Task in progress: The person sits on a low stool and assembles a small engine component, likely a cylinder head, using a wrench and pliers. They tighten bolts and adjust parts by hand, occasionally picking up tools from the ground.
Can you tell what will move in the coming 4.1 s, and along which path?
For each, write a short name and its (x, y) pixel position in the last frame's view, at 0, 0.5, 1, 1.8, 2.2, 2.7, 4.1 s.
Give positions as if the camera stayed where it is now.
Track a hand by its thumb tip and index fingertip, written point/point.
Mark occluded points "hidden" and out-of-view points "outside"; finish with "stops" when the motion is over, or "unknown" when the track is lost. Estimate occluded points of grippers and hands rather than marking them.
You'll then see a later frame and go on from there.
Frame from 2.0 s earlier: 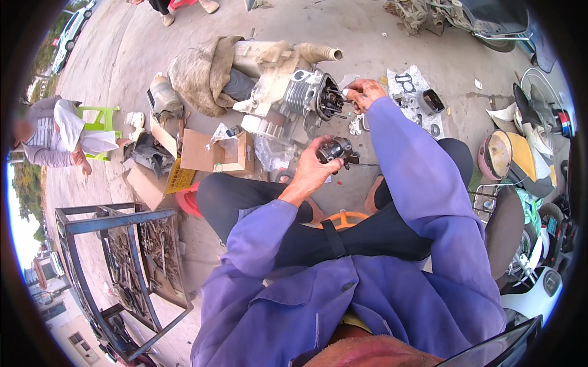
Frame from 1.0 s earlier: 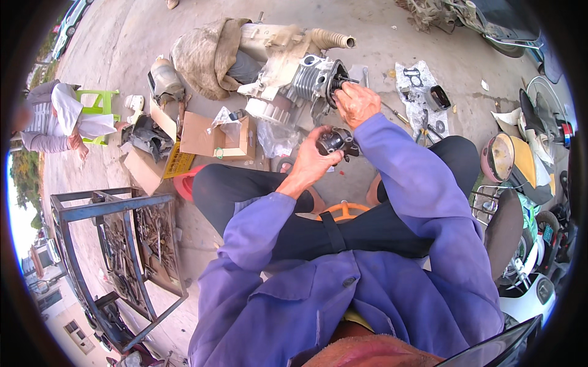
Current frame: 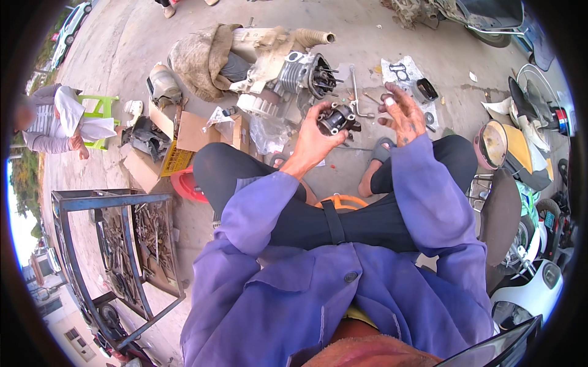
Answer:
black metal camshaft and rocker assembly: (337, 120) (357, 117) (356, 115) (356, 115) (357, 115) (356, 114) (349, 109)
left hand: (343, 134)/(328, 106) (364, 135)/(352, 99) (364, 136)/(352, 98) (361, 139)/(342, 93) (362, 140)/(342, 94) (362, 139)/(343, 94) (339, 108)/(340, 109)
right hand: (388, 98)/(386, 88) (378, 110)/(365, 108) (375, 110)/(364, 104) (375, 111)/(365, 104) (378, 110)/(367, 103) (379, 108)/(367, 99) (370, 105)/(357, 108)

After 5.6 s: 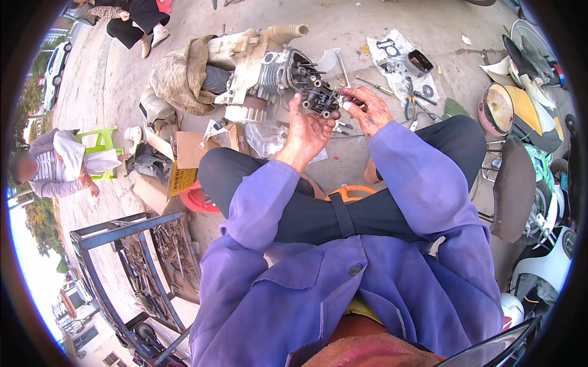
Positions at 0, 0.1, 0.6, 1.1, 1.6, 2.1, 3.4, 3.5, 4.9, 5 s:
black metal camshaft and rocker assembly: (322, 100) (322, 99) (326, 93) (338, 90) (337, 89) (338, 93) (338, 97) (339, 96) (347, 99) (345, 102)
left hand: (294, 92)/(332, 105) (293, 92)/(331, 104) (305, 89)/(334, 98) (338, 96)/(333, 95) (341, 97)/(326, 92) (353, 111)/(321, 86) (335, 105)/(326, 90) (336, 105)/(326, 90) (338, 102)/(336, 96) (336, 104)/(333, 98)
right hand: (347, 107)/(341, 93) (345, 107)/(341, 92) (344, 97)/(342, 84) (351, 81)/(343, 78) (354, 82)/(346, 77) (354, 86)/(346, 86) (354, 93)/(346, 88) (354, 94)/(346, 88) (362, 92)/(352, 91) (359, 94)/(350, 93)

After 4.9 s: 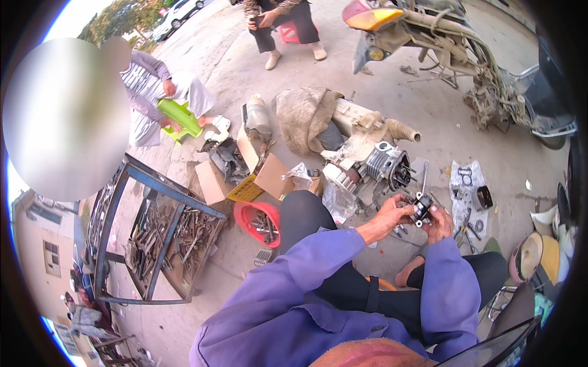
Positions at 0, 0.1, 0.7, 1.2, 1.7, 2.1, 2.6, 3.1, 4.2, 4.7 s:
black metal camshaft and rocker assembly: (420, 208) (417, 210) (412, 211) (419, 213) (412, 211) (416, 212) (416, 213) (414, 212) (406, 226) (402, 236)
left hand: (413, 208)/(412, 202) (410, 209)/(409, 203) (406, 212)/(404, 205) (413, 215)/(410, 206) (402, 206)/(406, 205) (404, 206)/(408, 208) (402, 205)/(406, 208) (404, 215)/(408, 205) (395, 229)/(397, 219) (394, 239)/(395, 228)
right hand: (433, 208)/(425, 204) (430, 208)/(423, 205) (426, 208)/(418, 204) (431, 210)/(423, 207) (428, 209)/(423, 206) (430, 210)/(423, 206) (431, 211)/(423, 205) (426, 215)/(422, 203) (450, 181)/(455, 174) (444, 180)/(447, 166)

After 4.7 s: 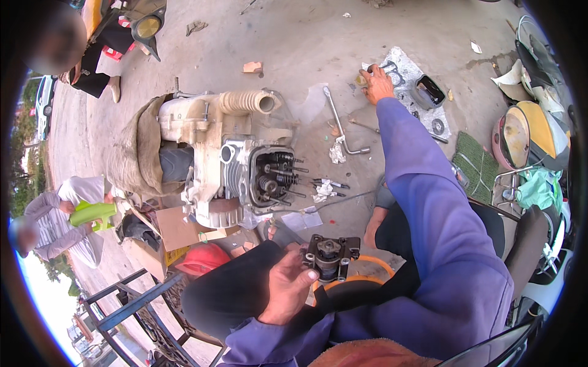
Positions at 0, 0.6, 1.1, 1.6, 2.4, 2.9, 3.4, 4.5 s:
black metal camshaft and rocker assembly: (329, 258) (335, 239) (341, 234) (329, 225) (322, 231) (326, 233) (328, 230) (331, 232)
small clear plastic oil cup: (361, 81) (370, 68) (402, 93) (362, 267) (356, 258) (350, 271) (345, 275) (337, 285)
left hand: (318, 272)/(315, 247) (320, 253)/(316, 231) (323, 249)/(327, 231) (307, 238)/(315, 224) (310, 252)/(301, 216) (315, 253)/(305, 215) (320, 249)/(309, 213) (325, 249)/(309, 214)
right hand: (365, 90)/(361, 72) (363, 67)/(366, 54) (408, 123)/(397, 53) (361, 278)/(363, 231) (357, 268)/(357, 217) (355, 272)/(351, 245) (358, 267)/(343, 254) (357, 270)/(333, 270)

